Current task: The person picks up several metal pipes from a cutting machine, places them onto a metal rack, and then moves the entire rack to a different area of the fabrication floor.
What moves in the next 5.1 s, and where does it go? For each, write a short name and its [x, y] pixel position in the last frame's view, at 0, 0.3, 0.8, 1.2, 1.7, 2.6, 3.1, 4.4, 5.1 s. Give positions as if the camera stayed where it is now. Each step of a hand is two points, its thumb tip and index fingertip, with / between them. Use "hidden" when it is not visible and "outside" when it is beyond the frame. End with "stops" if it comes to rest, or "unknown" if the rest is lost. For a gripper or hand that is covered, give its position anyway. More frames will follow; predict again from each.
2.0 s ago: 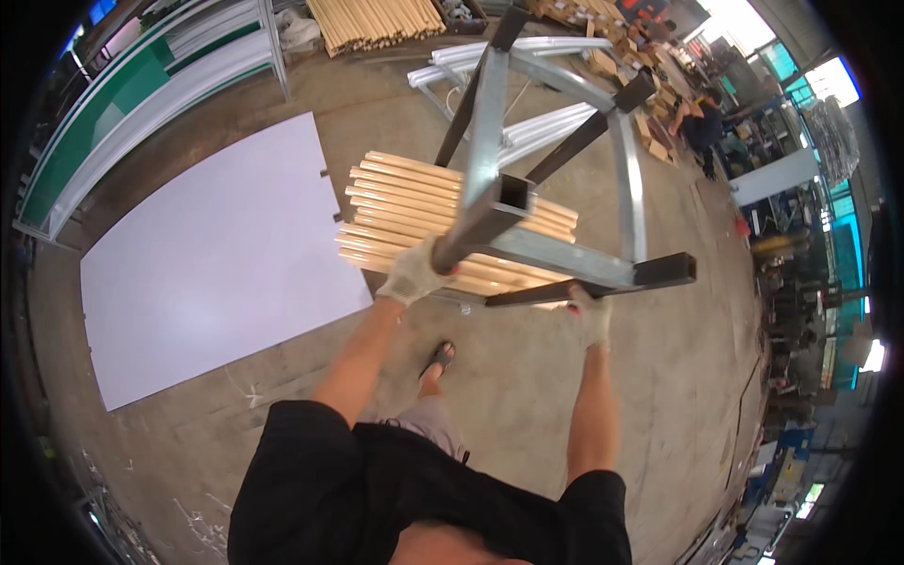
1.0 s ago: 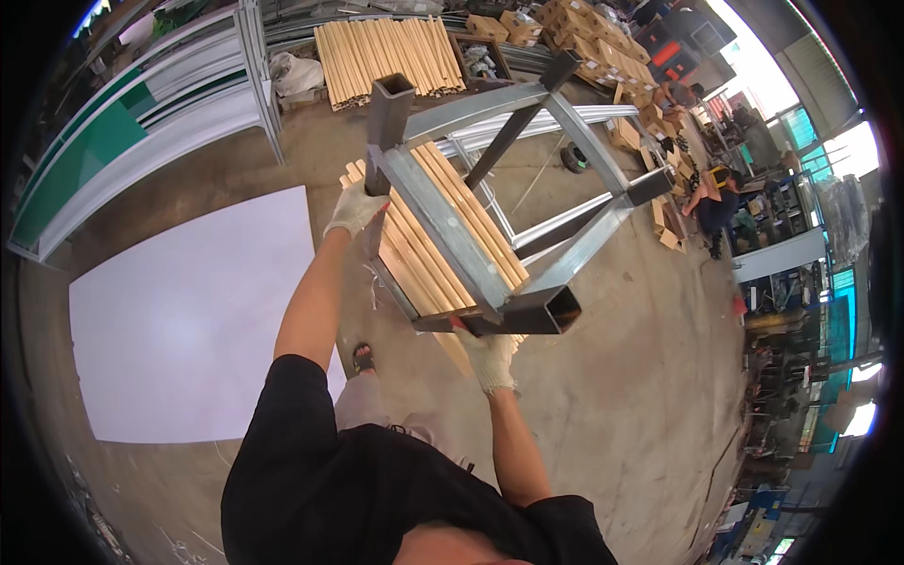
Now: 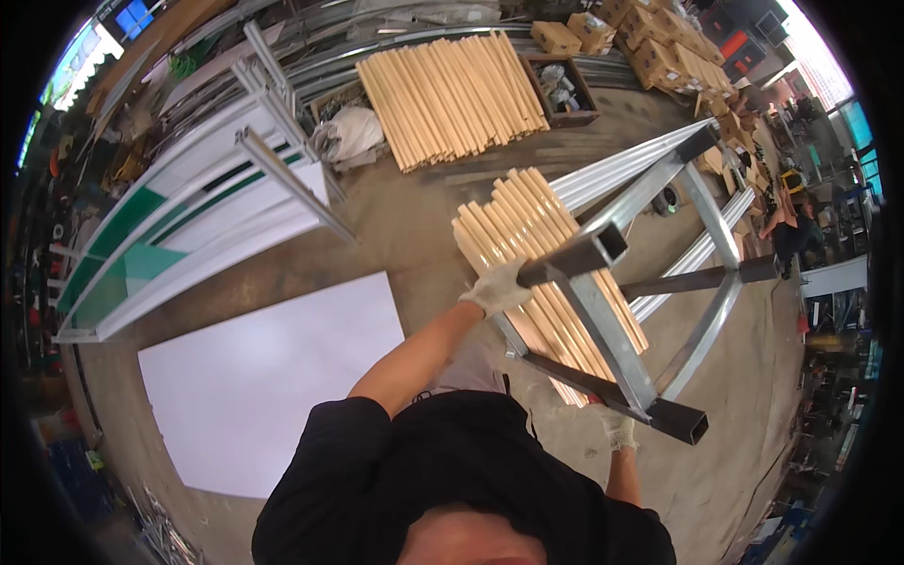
metal pipe rack: [600, 290] [611, 244] [642, 200] stops
bundle of beige pipes: hidden hidden hidden hidden hidden [530, 232] [529, 234] [530, 229] [540, 155]
left hand: [527, 290]/[529, 267] [531, 260]/[531, 236] [456, 187]/[468, 186] [402, 129]/[403, 128] [536, 148]/[542, 145] [502, 178]/[537, 185] [492, 184]/[535, 182] [503, 177]/[517, 188] [512, 108]/[529, 127]
right hand: [589, 402]/[601, 391] [585, 386]/[596, 383] [487, 333]/[482, 343] [417, 224]/[410, 235] [484, 206]/[467, 213] [496, 212]/[486, 210] [488, 212]/[481, 205] [498, 214]/[493, 207] [527, 168]/[522, 163]

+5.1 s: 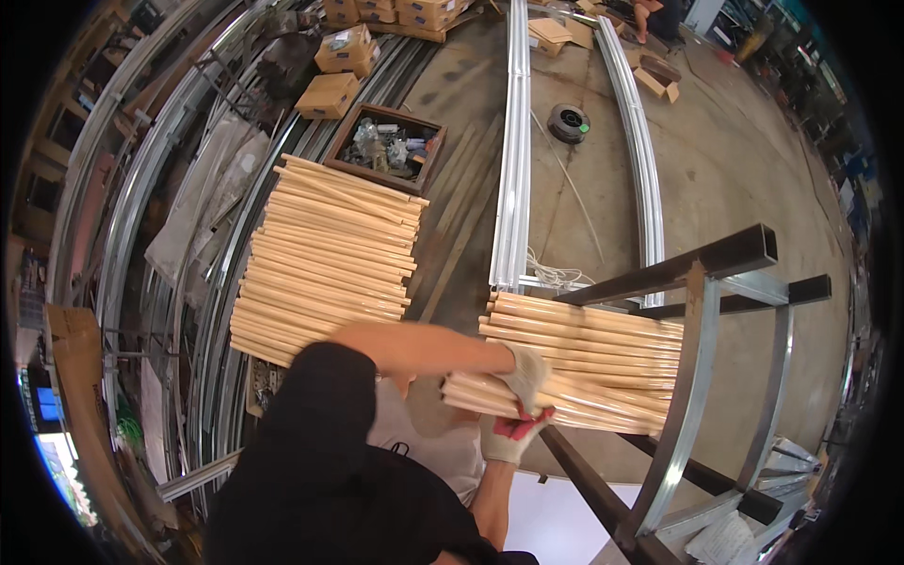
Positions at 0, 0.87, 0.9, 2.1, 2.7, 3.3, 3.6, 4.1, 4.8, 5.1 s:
bundle of beige pipes: [558, 400] [224, 254] [225, 253] [333, 213] [349, 212] hidden hidden hidden hidden hidden
left hand: [515, 420]/[526, 381] [189, 320]/[194, 307] [195, 319]/[199, 308] [368, 220]/[368, 223] [384, 231]/[383, 240] [385, 280]/[383, 286] [367, 307]/[369, 309] [334, 309]/[335, 314] [552, 309]/[547, 275] [550, 316]/[547, 288]
right hand: [555, 410]/[540, 390] [215, 313]/[217, 315] [218, 309]/[221, 314] [362, 217]/[363, 217] [382, 199]/[387, 193] [397, 184]/[409, 182] [426, 209]/[438, 216] [452, 313]/[446, 327] [540, 340]/[536, 344] [538, 343]/[531, 348]

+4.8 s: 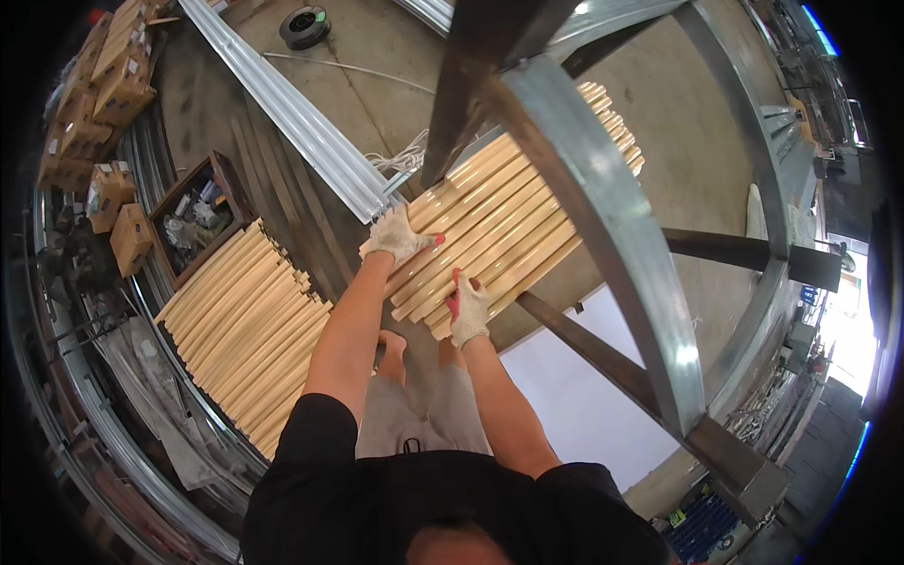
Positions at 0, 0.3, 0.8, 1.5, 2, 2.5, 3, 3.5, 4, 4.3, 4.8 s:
bundle of beige pipes: [494, 212] [498, 218] [477, 217] [514, 227] [348, 480] [273, 488] [179, 345] [209, 293] [206, 284] hidden hidden
left hand: [440, 237]/[404, 205] [443, 248]/[415, 219] [430, 254]/[413, 234] [496, 304]/[463, 285] outside/[326, 531] [301, 555]/[292, 537] [194, 344]/[198, 342] [226, 275]/[229, 277] [294, 335]/[297, 335] [336, 398]/[337, 394] [390, 296]/[387, 283]
right hand: [460, 270]/[461, 273] [461, 271]/[462, 277] [462, 250]/[436, 246] [504, 275]/[477, 264] [350, 544]/[320, 517] [297, 523]/[305, 525] [176, 354]/[186, 340] [214, 279]/[217, 266] [277, 279]/[282, 265] [333, 331]/[337, 333] [493, 341]/[486, 344]

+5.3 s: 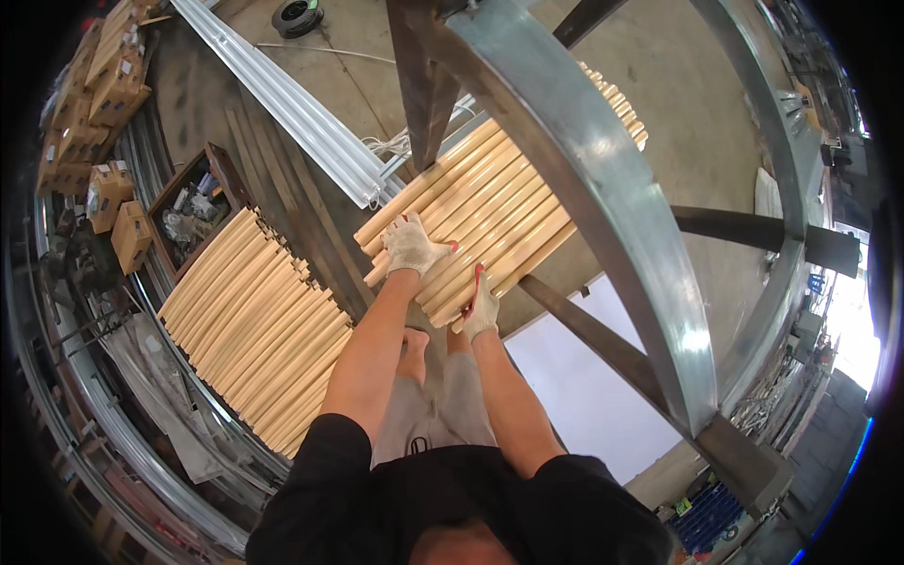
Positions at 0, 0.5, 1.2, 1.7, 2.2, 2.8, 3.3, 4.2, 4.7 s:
bundle of beige pipes: [508, 212] [508, 212] [501, 209] [509, 215] [452, 354] outside [196, 450] [216, 288] [215, 283]
left hand: [455, 247]/[412, 217] [462, 263]/[435, 241] [463, 247]/[439, 242] [478, 269]/[463, 256] [406, 390]/[400, 354] outside/[329, 561] [232, 450]/[239, 439] [257, 251]/[259, 256] [281, 311]/[282, 312]
right hand: [481, 268]/[475, 270] [484, 266]/[478, 264] [487, 262]/[473, 253] [503, 263]/[484, 255] [434, 379]/[414, 366] outside [227, 445]/[237, 438] [239, 253]/[236, 237] [265, 246]/[259, 231]

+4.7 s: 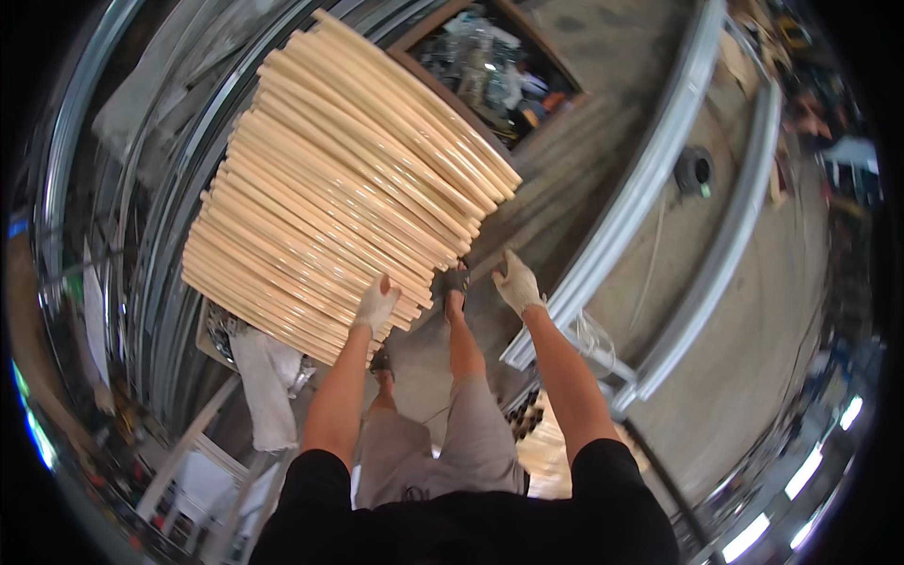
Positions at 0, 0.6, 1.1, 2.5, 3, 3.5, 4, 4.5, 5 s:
bundle of beige pipes: hidden [560, 475] [568, 475] [576, 486] [569, 499] [582, 534] outside hidden outside
left hand: [398, 289]/[387, 276] [366, 443]/[364, 426] [541, 471]/[565, 455] [529, 485]/[532, 469] [531, 495]/[524, 476] [552, 518]/[543, 514] outside outside outside/[240, 550]
right hand: [496, 267]/[507, 245] [472, 490]/[461, 485] [512, 458]/[510, 442] [519, 478]/[518, 459] [529, 492]/[522, 480] [556, 531]/[555, 529] outside outside outside

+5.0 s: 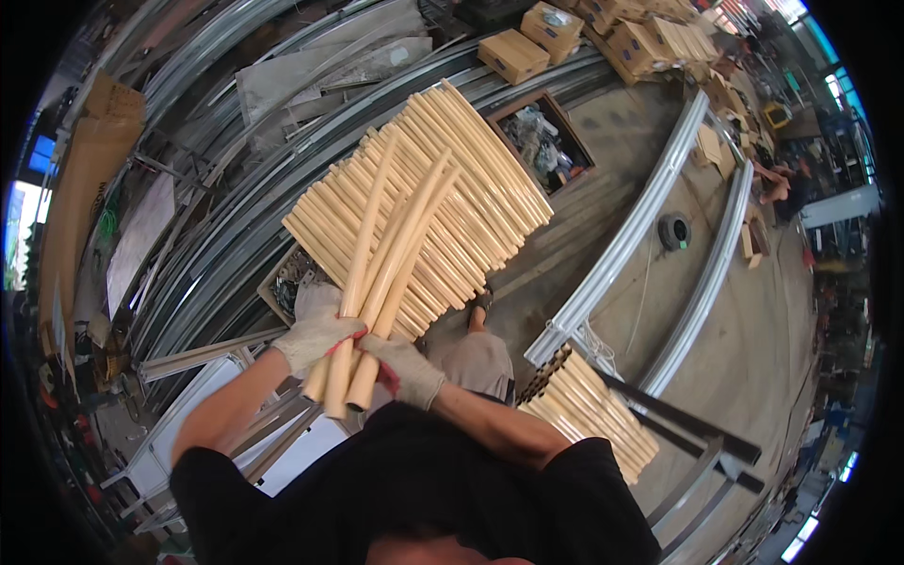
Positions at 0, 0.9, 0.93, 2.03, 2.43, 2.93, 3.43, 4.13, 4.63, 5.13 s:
bundle of beige pipes: [381, 275] [467, 178] [471, 178] [453, 191] hidden hidden hidden hidden hidden hidden
bundle of beige pipes: hidden hidden hidden hidden hidden [597, 374] [606, 393] [605, 395] [607, 391] [612, 392]
left hand: [361, 331]/[352, 325] [504, 219]/[486, 212] [506, 219]/[484, 210] [469, 227]/[461, 230] [474, 225]/[470, 237] [498, 312]/[497, 307] [592, 371]/[592, 350] [589, 373]/[585, 361] [590, 376]/[584, 365] [604, 394]/[590, 379]
right hand: [361, 335]/[351, 328] [508, 216]/[504, 200] [510, 215]/[506, 197] [505, 215]/[510, 197] [509, 274]/[517, 268] [514, 384]/[505, 383] [566, 392]/[561, 391] [578, 387]/[568, 381] [596, 391]/[581, 374] [596, 403]/[585, 383]

